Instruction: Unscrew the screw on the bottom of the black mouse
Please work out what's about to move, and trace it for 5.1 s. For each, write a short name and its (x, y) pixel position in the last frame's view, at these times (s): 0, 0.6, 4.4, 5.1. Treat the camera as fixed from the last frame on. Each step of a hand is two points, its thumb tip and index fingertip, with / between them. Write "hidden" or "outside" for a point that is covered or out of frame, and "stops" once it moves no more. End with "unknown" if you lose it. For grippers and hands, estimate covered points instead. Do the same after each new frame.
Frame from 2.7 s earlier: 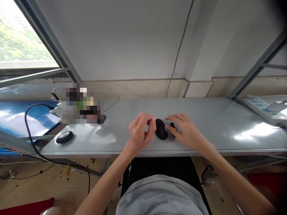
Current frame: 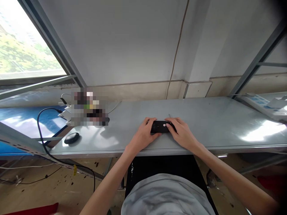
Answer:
left hand: (159, 133)/(158, 121) (158, 132)/(155, 122) (138, 116)/(138, 114) (159, 133)/(158, 123)
right hand: (169, 124)/(165, 121) (173, 131)/(172, 126) (176, 127)/(174, 120) (174, 128)/(172, 123)

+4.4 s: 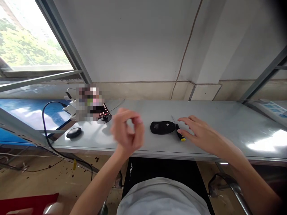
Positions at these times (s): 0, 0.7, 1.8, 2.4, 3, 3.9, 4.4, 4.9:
black and yellow screwdriver: (178, 131) (178, 127) (184, 116) (183, 117) (182, 117) (182, 117) (182, 120) (180, 122)
left hand: (141, 116)/(141, 113) (162, 135)/(161, 124) (159, 134)/(158, 123) stops
right hand: (181, 130)/(179, 123) (178, 131)/(175, 126) (186, 120)/(182, 114) (185, 121)/(180, 113) (183, 121)/(176, 113) (187, 118)/(177, 114) (184, 120)/(176, 118) (187, 121)/(173, 120)

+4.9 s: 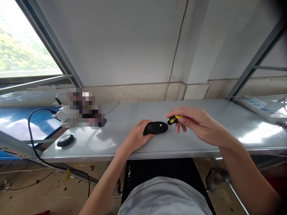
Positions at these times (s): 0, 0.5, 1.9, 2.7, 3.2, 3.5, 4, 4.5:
black and yellow screwdriver: (173, 120) (173, 120) (174, 119) (172, 117) (173, 114) (174, 113) (176, 112) (177, 109)
right hand: (179, 118)/(167, 118) (178, 119)/(168, 119) (176, 118)/(168, 112) (173, 117)/(169, 111) (179, 109)/(170, 110) (181, 108)/(170, 110) (182, 106)/(171, 109) (187, 103)/(174, 104)

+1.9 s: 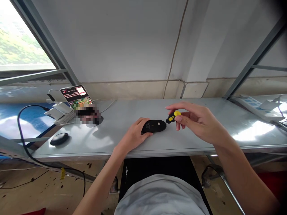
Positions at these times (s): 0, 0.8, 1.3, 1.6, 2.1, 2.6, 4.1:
black and yellow screwdriver: (172, 117) (171, 116) (172, 112) (173, 112) (174, 111) (175, 107) (175, 124)
left hand: (151, 132)/(152, 122) (151, 132)/(151, 121) (150, 132)/(150, 120) (150, 132)/(148, 120) (150, 132)/(149, 121) (152, 131)/(153, 119) (168, 128)/(169, 130)
right hand: (175, 116)/(167, 110) (172, 116)/(167, 109) (178, 107)/(168, 108) (180, 106)/(169, 108) (181, 104)/(170, 107) (186, 101)/(173, 101) (183, 131)/(172, 130)

